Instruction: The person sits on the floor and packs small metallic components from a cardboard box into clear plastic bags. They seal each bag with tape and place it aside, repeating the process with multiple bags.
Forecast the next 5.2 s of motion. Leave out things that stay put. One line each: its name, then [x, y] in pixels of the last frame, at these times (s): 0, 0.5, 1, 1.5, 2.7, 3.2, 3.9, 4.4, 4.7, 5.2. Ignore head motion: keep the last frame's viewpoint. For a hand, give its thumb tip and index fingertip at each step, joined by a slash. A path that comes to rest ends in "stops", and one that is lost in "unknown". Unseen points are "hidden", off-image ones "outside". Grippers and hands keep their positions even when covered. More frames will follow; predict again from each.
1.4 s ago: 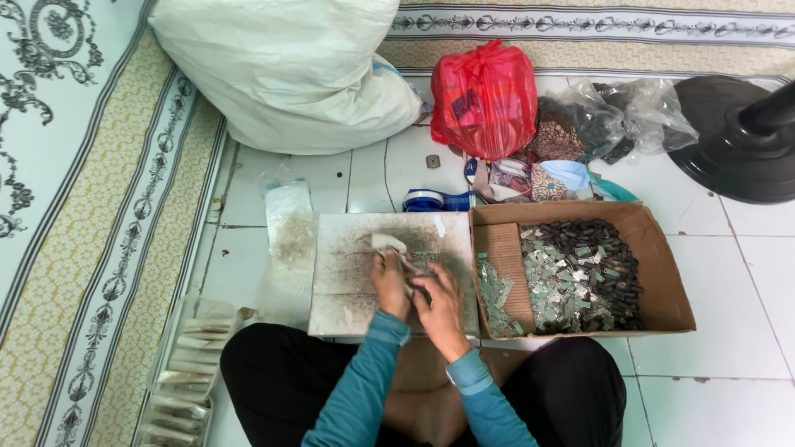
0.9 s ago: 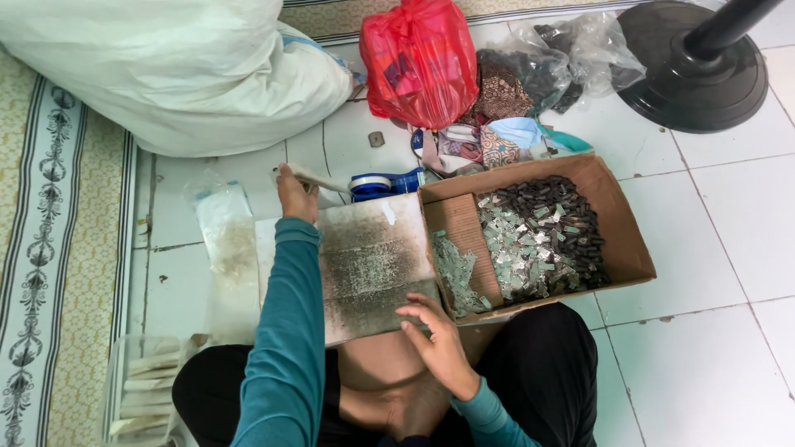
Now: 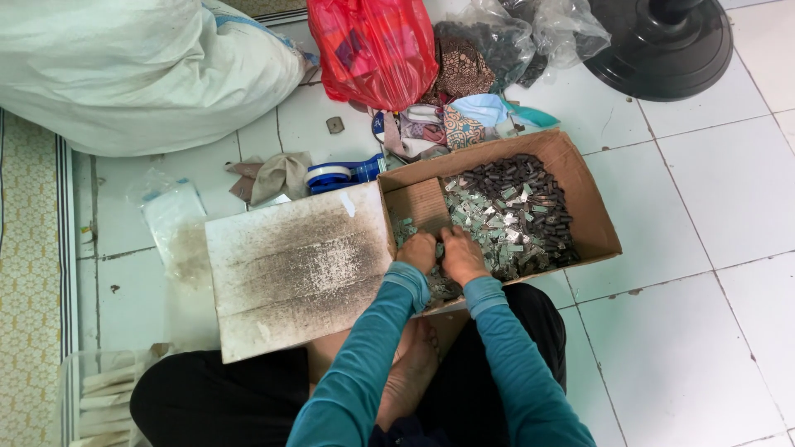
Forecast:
small greenish metal plate: hidden [437, 240] [320, 254] stops
small greenish metal plate: hidden hidden hidden hidden [434, 257] [425, 247] [395, 239] [344, 250] [336, 257] [336, 257]
left hand: [428, 249]/[428, 246] [436, 249]/[442, 233] [324, 268]/[316, 247] [408, 240]/[420, 226] [407, 237]/[417, 222] [417, 244]/[423, 233] [385, 251]/[387, 234] [308, 264]/[308, 246] [402, 248]/[410, 233] [426, 246]/[429, 231]
right hand: [449, 259]/[443, 235] [441, 239]/[443, 232] [323, 254]/[322, 243] [422, 224]/[420, 218] [431, 253]/[432, 244] [426, 255]/[422, 237] [388, 249]/[385, 238] [345, 253]/[340, 244] [440, 231]/[436, 222] [440, 261]/[442, 249]

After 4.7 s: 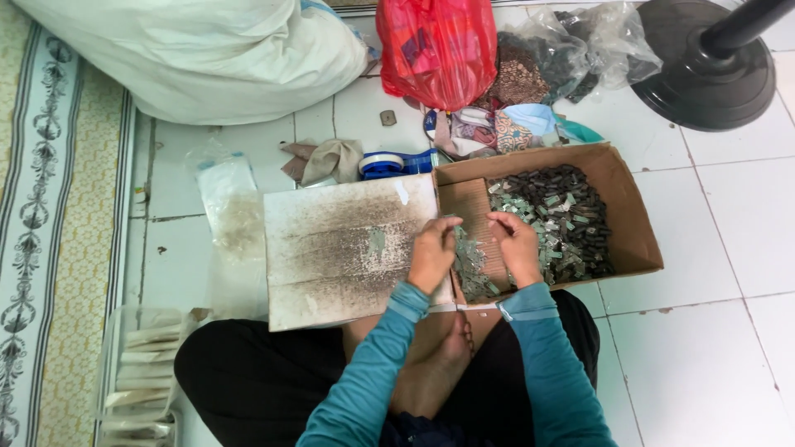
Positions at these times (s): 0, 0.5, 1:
right hand: [490, 225]/[487, 216] [477, 257]/[480, 246] [481, 255]/[485, 246]

